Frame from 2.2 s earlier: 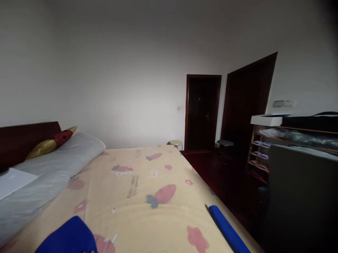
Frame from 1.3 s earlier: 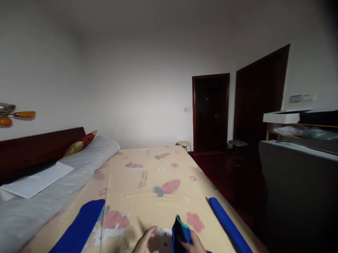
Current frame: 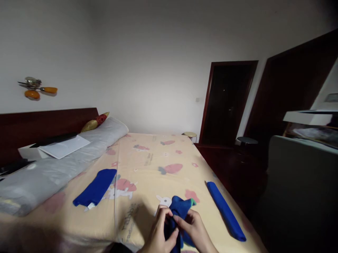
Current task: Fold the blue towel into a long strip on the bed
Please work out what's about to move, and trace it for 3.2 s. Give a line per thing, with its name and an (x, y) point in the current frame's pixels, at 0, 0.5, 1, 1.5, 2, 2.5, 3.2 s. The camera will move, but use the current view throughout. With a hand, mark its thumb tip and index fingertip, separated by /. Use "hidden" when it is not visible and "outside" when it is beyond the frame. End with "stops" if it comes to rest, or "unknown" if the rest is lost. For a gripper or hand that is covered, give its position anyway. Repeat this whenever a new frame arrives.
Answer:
blue towel with green trim: (178, 214) (176, 222) (178, 229) (176, 231) (175, 232) (168, 229) (169, 219)
left hand: (174, 231)/(174, 218) (172, 234)/(171, 217) (173, 226)/(176, 219) (177, 243)/(179, 224) (172, 237)/(177, 234) (153, 208)/(159, 210) (130, 188)/(137, 185)
right hand: (173, 215)/(174, 220) (176, 218)/(179, 226) (173, 219)/(177, 221) (170, 229)/(180, 227) (172, 235)/(180, 230) (181, 209)/(191, 215) (201, 200)/(204, 198)

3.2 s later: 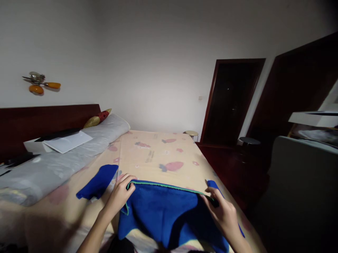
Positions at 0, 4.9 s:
blue towel with green trim: (170, 214) (162, 200)
left hand: (132, 183)/(139, 180) (107, 220)/(109, 222)

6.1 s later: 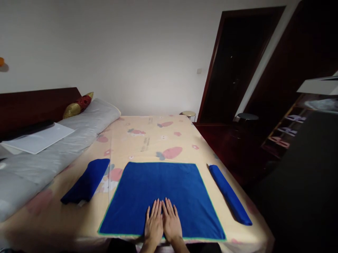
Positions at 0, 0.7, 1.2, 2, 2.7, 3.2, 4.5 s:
left hand: (159, 216)/(162, 203) (121, 220)/(117, 208) (147, 212)/(148, 199) (139, 197)/(139, 187) (127, 168)/(125, 165) (127, 163)/(127, 164) (145, 170)/(143, 162)
right hand: (162, 215)/(162, 201) (204, 221)/(207, 209) (173, 213)/(174, 200) (180, 200)/(182, 189) (192, 176)/(193, 169) (191, 176)/(193, 169) (177, 171)/(180, 163)

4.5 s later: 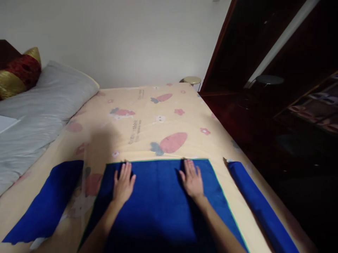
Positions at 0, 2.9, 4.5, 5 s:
left hand: (133, 175)/(131, 163) (134, 216)/(136, 196) unknown

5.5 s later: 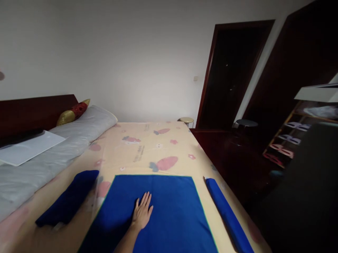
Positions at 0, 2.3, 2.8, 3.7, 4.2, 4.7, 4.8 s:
blue towel with green trim: (153, 216) (154, 194) (141, 223) outside outside stops
left hand: (151, 206)/(151, 194) (150, 159)/(147, 161) (74, 181)/(76, 177) (43, 244)/(53, 225) (51, 236)/(57, 227) outside/(30, 249) outside/(28, 250)

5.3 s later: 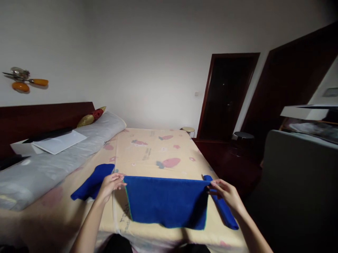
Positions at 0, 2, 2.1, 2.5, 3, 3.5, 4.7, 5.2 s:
right hand: (212, 181)/(213, 185) (207, 234)/(206, 237) (206, 230)/(205, 232) (168, 211)/(166, 202) (161, 224)/(160, 209) (162, 224)/(160, 210) (167, 216)/(168, 205) (163, 208)/(162, 197)

